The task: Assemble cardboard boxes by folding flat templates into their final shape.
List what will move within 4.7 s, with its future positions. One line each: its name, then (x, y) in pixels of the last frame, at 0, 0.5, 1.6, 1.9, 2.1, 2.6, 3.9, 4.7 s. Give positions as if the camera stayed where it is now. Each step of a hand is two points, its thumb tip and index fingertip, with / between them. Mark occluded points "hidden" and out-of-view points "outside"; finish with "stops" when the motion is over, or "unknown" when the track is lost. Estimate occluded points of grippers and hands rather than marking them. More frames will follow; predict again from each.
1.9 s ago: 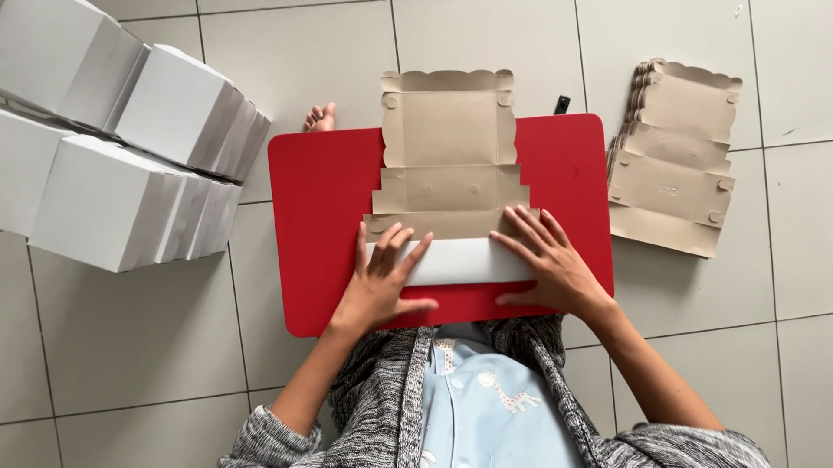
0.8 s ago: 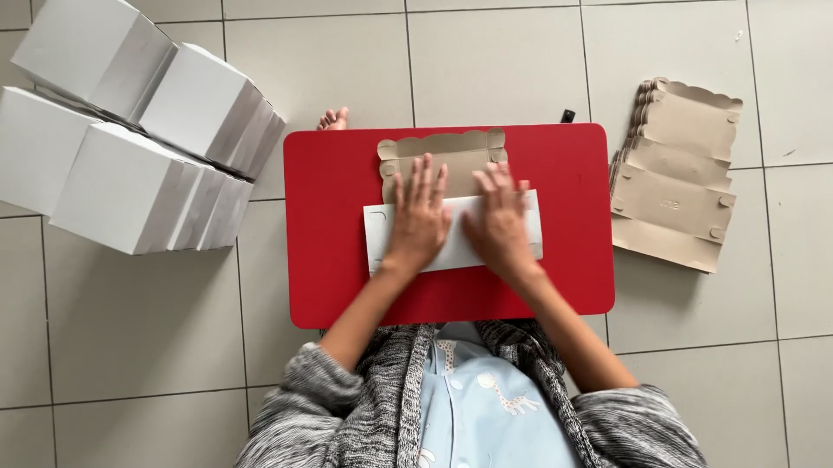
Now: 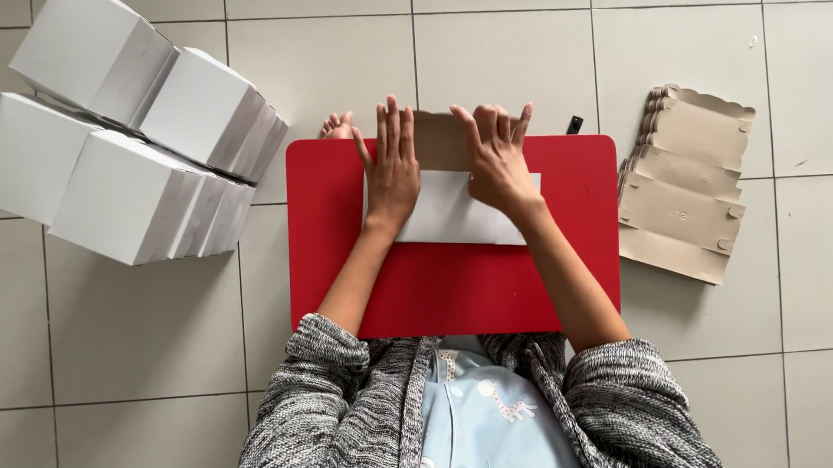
white and brown cardboard box template: (446, 189) (451, 191) (409, 182) (411, 178) (409, 174) (415, 168) (405, 161) (427, 167)
left hand: (404, 154)/(407, 109) (442, 156)/(433, 118) (478, 241)/(465, 186) (481, 235)/(463, 225) (470, 214)/(472, 211) (483, 230)/(489, 227) (480, 226)/(488, 219) (457, 230)/(461, 230)
right hand: (487, 176)/(458, 106) (463, 163)/(475, 131) (500, 209)/(499, 199) (498, 206)/(504, 211) (493, 217)/(500, 222) (493, 219)/(505, 227) (486, 218)/(493, 229) (510, 229)/(530, 208)

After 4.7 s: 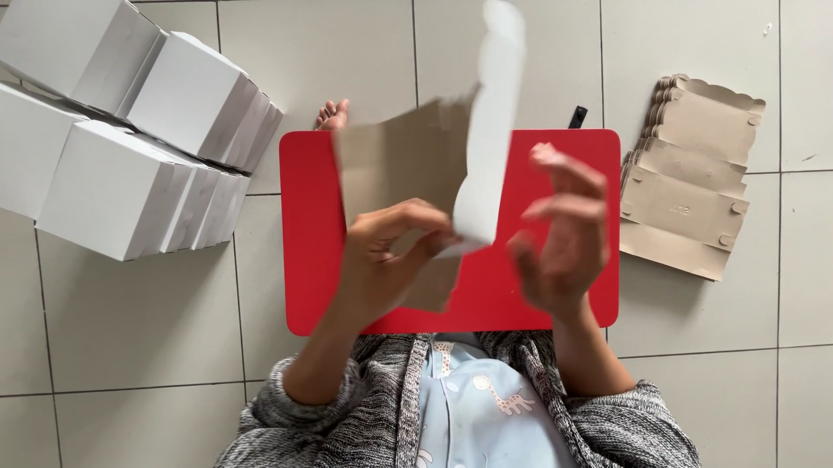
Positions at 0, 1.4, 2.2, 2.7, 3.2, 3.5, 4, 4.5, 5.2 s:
white and brown cardboard box template: (423, 169) (408, 189) (424, 190) (429, 168) (433, 164) (433, 165) (431, 141) (413, 141) (434, 133)
left hand: (454, 235)/(457, 236) (468, 257)/(456, 246) (490, 283)/(477, 256) (464, 343)/(442, 275) (487, 248)/(476, 208) (489, 240)/(479, 213) (473, 194)/(478, 188) (459, 214)/(445, 219) (438, 192)/(437, 198)
right hand: (508, 237)/(530, 214) (480, 250)/(490, 256) (488, 241)/(469, 226) (436, 299)/(433, 273) (557, 159)/(588, 138) (569, 127)/(570, 150) (492, 208)/(501, 215) (455, 229)/(461, 231) (467, 222)/(471, 224)

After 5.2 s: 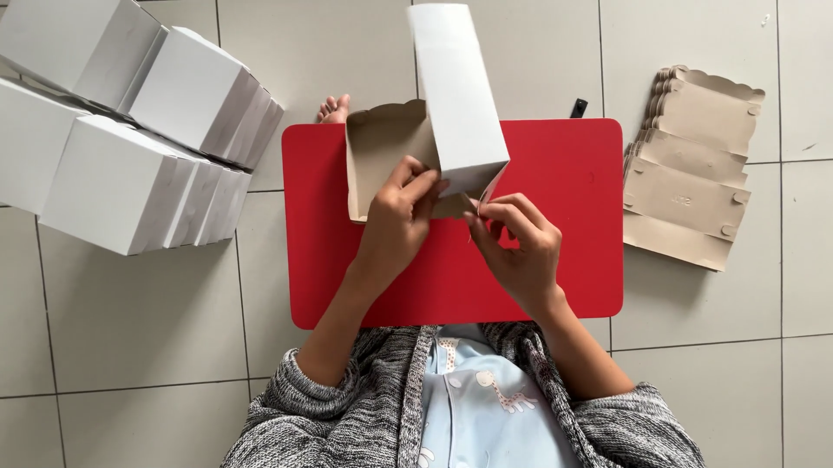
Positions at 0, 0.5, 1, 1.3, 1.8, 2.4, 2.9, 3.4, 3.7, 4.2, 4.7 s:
white and brown cardboard box template: (436, 124) (417, 136) (417, 135) (411, 136) (400, 132) (401, 137) (404, 141) (368, 131) (465, 163) (477, 161) (484, 160)
left hand: (441, 183)/(440, 188) (463, 196)/(463, 193) (473, 224)/(474, 178) (460, 237)/(476, 161) (436, 193)/(443, 190) (444, 180)/(444, 176) (443, 190)/(438, 178) (441, 188)/(439, 186) (461, 229)/(479, 202) (539, 238)/(538, 208) (514, 232)/(501, 231)
right hand: (471, 211)/(475, 213) (476, 194)/(475, 199) (469, 187)/(478, 188) (458, 199)/(488, 192) (469, 198)/(470, 196) (465, 183)/(463, 182) (457, 188)/(455, 183) (473, 191)/(496, 161) (610, 205)/(558, 120) (564, 175)/(568, 126) (585, 139)/(579, 123)

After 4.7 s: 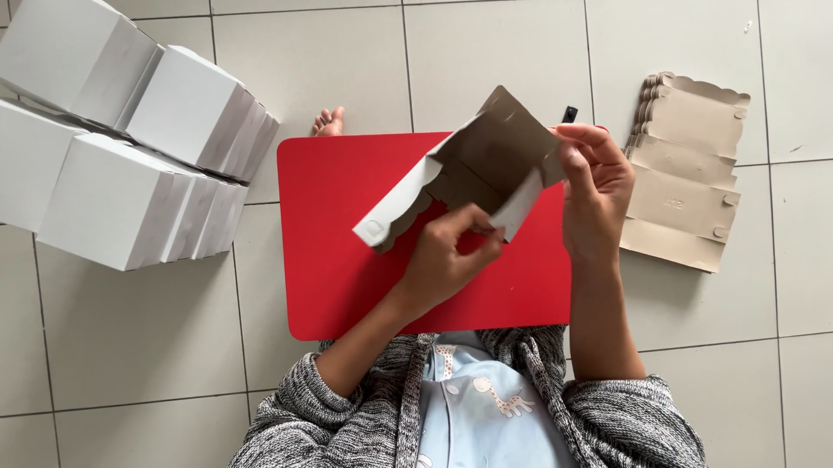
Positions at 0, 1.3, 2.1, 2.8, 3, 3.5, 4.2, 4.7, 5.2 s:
white and brown cardboard box template: (475, 169) (448, 188) (442, 188) (441, 187) (441, 187) (442, 183) (440, 185) (447, 178) (444, 178)
left hand: (507, 238)/(494, 238) (459, 186)/(470, 187) (454, 186)/(471, 185) (454, 208)/(468, 191) (457, 221)/(464, 194) (497, 230)/(486, 193) (487, 213)/(478, 188) (496, 206)/(489, 182) (486, 205)/(482, 182)
right hand: (573, 147)/(567, 131) (461, 216)/(472, 164) (470, 186)/(465, 177) (462, 191)/(455, 175) (463, 190)/(458, 185) (459, 192)/(458, 161) (472, 209)/(484, 180) (495, 195)/(504, 200) (490, 204)/(491, 199)

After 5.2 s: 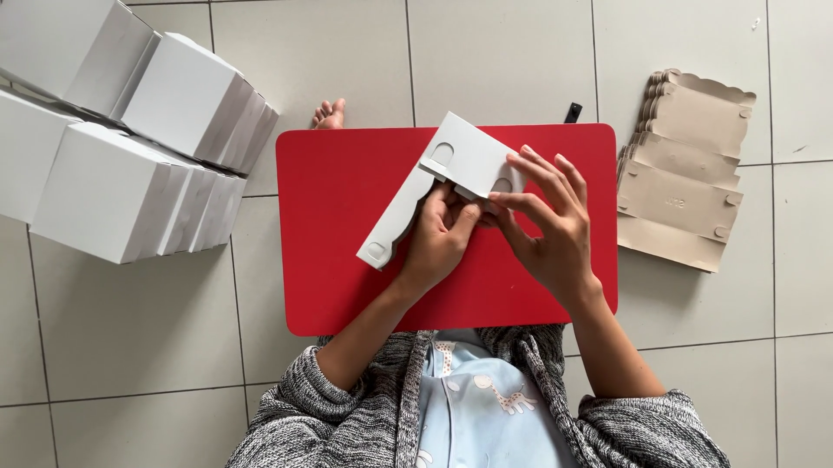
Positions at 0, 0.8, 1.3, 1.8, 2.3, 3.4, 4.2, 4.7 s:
white and brown cardboard box template: (446, 175) (475, 210) (474, 212) (467, 190) (443, 162) (198, 60) (195, 92) (195, 92)
left hand: (488, 203)/(485, 180) (359, 199)/(347, 140) (463, 225)/(434, 149) (453, 212)/(422, 139) (452, 231)/(437, 136) (227, 156)/(150, 140) (373, 203)/(361, 168) (535, 196)/(549, 162)
right hand: (493, 203)/(494, 198) (560, 161)/(554, 148) (483, 260)/(513, 143) (477, 255)/(462, 199) (478, 207)/(511, 147) (237, 52)/(242, 43) (335, 91)/(338, 63) (602, 152)/(623, 134)

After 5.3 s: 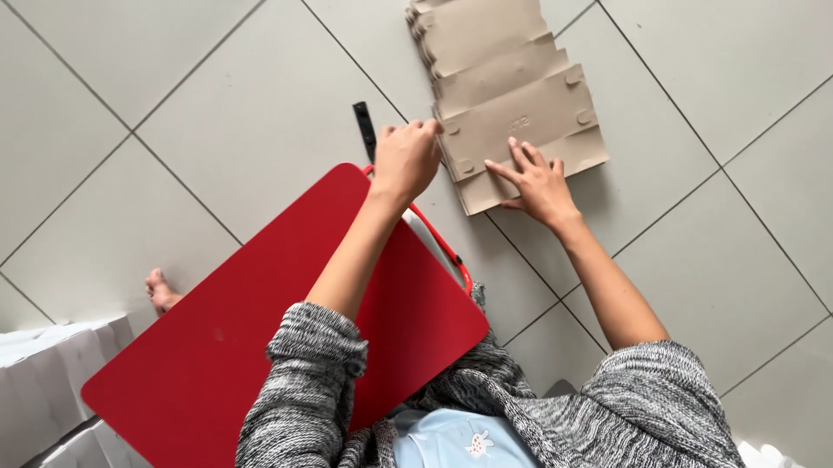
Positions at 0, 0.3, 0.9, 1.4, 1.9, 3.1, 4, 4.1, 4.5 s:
white and brown cardboard box template: (508, 91) (508, 91) (516, 86) (573, 121) (225, 328) (241, 318) (243, 326) (263, 307) (262, 308)
left hand: (432, 145)/(439, 131) (482, 180)/(483, 169) (486, 222)/(491, 214) (443, 111)/(484, 97) (139, 318)/(136, 289) (283, 411)/(275, 376) (210, 378)/(172, 372) (232, 340)/(171, 331) (224, 316)/(158, 311)
right hand: (506, 205)/(487, 164) (509, 201)/(500, 166) (533, 129)/(531, 126) (683, 247)/(643, 240) (264, 421)/(275, 410) (356, 364)/(319, 340) (298, 281)/(286, 277) (296, 262)/(272, 239) (288, 273)/(264, 236)

